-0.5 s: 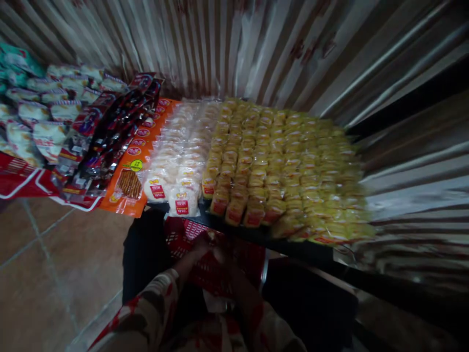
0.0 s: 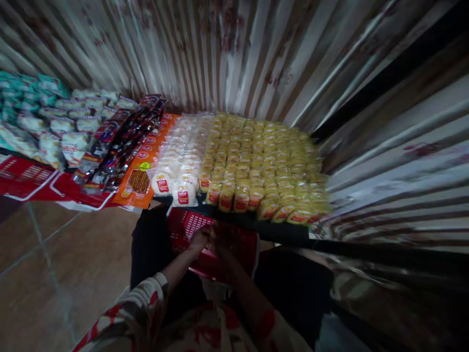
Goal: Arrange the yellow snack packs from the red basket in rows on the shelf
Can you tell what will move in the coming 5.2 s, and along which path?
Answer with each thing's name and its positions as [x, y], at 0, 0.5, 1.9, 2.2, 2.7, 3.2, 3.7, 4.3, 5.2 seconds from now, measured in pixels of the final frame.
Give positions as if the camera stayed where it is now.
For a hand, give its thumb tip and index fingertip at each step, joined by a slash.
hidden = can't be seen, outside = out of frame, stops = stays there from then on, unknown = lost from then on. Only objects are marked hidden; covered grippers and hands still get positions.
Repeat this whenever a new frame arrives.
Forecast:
yellow snack pack with red label: hidden [212, 247] [189, 211] [193, 198] [201, 191] [200, 190] [203, 189] [201, 191] [205, 188]

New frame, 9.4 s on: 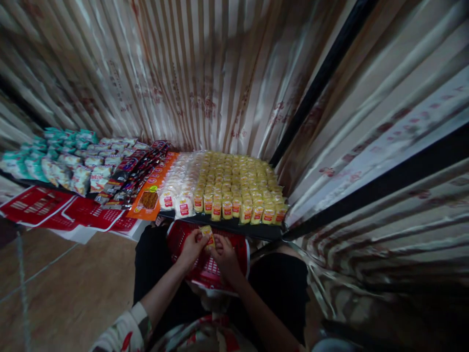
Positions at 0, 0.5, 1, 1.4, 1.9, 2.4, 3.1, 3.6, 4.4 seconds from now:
yellow snack pack with red label: [208, 237] [229, 223] [236, 216] [237, 215] [238, 213] stops
left hand: [212, 235]/[207, 236] [229, 225]/[227, 223] [235, 218]/[232, 209] [233, 220]/[233, 211] [229, 219]/[234, 213] [223, 219]/[231, 211] [227, 211]/[232, 203] [228, 211]/[233, 201] [233, 224]/[240, 211]
right hand: [212, 247]/[211, 238] [234, 236]/[235, 224] [240, 235]/[238, 221] [240, 234]/[238, 221] [239, 232]/[235, 219] stops

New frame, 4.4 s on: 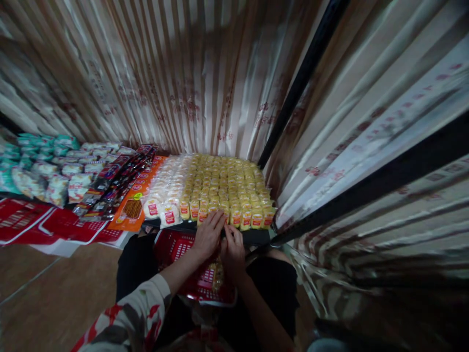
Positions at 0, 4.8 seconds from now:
left hand: [220, 230]/[227, 217] [195, 257]/[196, 261]

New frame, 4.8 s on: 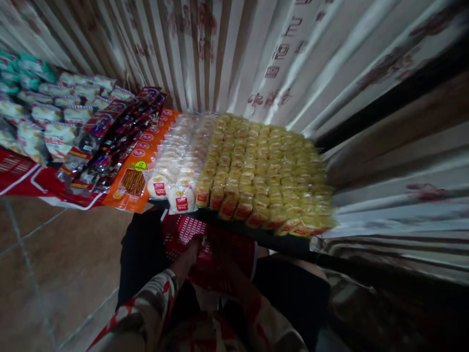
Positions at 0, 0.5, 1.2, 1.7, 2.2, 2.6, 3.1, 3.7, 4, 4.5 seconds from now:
yellow snack pack with red label: hidden [205, 240] [206, 247] [209, 254] [219, 256] [216, 252] [197, 210] [201, 197] [203, 195] [202, 200]
left hand: [204, 236]/[204, 240] [203, 234]/[205, 237] [196, 245]/[193, 245] [201, 256]/[195, 247] [213, 271]/[212, 253] [213, 267]/[215, 246] [202, 219]/[193, 206] [205, 208]/[194, 192] [205, 207]/[199, 192] [204, 211]/[195, 193]

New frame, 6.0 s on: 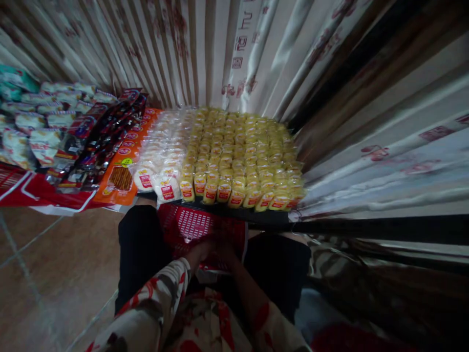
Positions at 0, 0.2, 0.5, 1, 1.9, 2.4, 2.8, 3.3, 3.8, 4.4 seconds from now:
yellow snack pack with red label: hidden hidden hidden [209, 242] [190, 217] [195, 195] [196, 193] stops

